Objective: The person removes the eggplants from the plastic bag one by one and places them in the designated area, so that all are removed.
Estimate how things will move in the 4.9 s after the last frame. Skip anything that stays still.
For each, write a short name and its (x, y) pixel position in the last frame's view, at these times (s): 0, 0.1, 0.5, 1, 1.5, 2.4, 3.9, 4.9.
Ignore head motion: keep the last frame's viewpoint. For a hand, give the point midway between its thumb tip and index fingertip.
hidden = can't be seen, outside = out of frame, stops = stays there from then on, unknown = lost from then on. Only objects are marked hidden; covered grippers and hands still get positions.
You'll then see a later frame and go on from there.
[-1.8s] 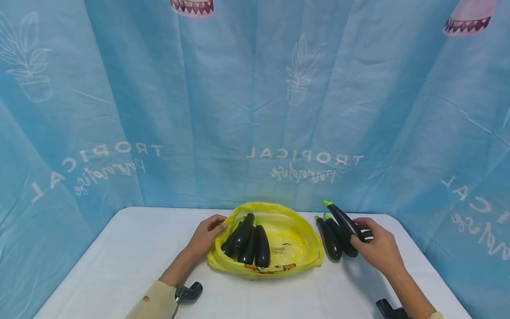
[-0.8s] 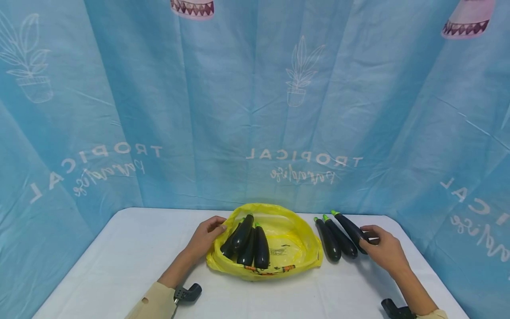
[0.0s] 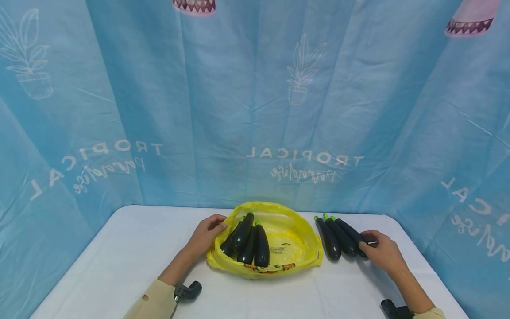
right hand: (355, 238) (355, 237) (356, 235) (353, 230) (340, 228) (306, 236) (264, 228) (247, 221)

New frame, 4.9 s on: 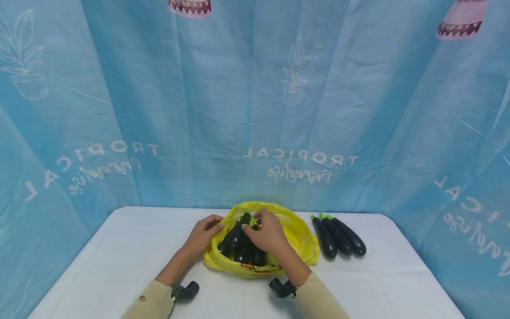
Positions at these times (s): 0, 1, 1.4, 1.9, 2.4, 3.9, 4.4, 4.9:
dark purple eggplant: (239, 229) (240, 228) (243, 229) (245, 233) (246, 235) (278, 237) (297, 238) (316, 237)
right hand: (243, 221) (234, 223) (237, 224) (238, 225) (240, 226) (272, 230) (291, 231) (311, 230)

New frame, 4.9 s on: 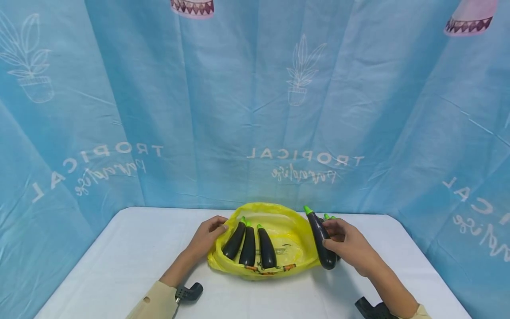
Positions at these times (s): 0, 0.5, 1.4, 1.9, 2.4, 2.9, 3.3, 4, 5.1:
dark purple eggplant: (321, 238) (345, 233) (368, 226) (366, 231) (366, 235) (365, 235) (364, 235) (368, 237) (368, 237)
right hand: (316, 231) (340, 227) (366, 221) (369, 226) (369, 229) (366, 233) (367, 233) (365, 225) (331, 225)

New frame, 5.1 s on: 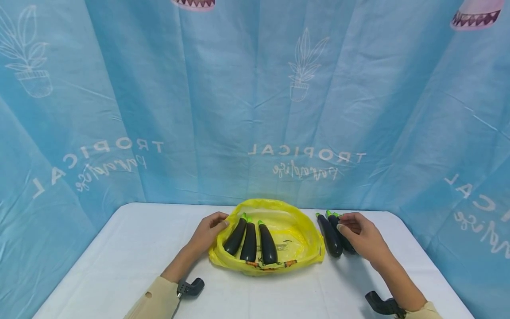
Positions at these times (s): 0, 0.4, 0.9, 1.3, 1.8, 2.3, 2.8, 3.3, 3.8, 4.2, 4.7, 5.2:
dark purple eggplant: (267, 243) (267, 243) (267, 243) (267, 243) (267, 243) (267, 243) (267, 242) (268, 242) (269, 239) (270, 236) (273, 233) (280, 229)
right hand: (332, 221) (316, 224) (295, 228) (284, 232) (273, 235) (262, 235) (259, 237) (260, 241) (263, 238) (265, 237) (269, 233) (277, 230)

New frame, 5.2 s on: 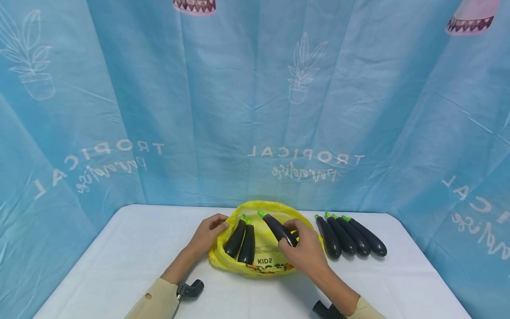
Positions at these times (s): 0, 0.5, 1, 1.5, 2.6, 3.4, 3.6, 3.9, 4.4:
dark purple eggplant: (280, 230) (291, 229) (305, 228) (320, 225) (357, 216) (373, 222) (375, 223) (375, 226) (375, 231)
right hand: (277, 232) (289, 230) (305, 229) (322, 227) (360, 218) (376, 220) (379, 222) (380, 226) (381, 231)

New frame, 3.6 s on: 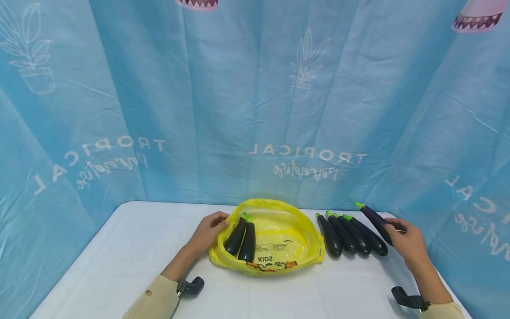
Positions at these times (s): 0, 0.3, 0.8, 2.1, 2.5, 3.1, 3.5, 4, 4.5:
dark purple eggplant: (378, 222) (378, 226) (378, 231) stops
right hand: (380, 221) (382, 226) (382, 230) (375, 221) (366, 218) (347, 217) (333, 220) (319, 225) (302, 232)

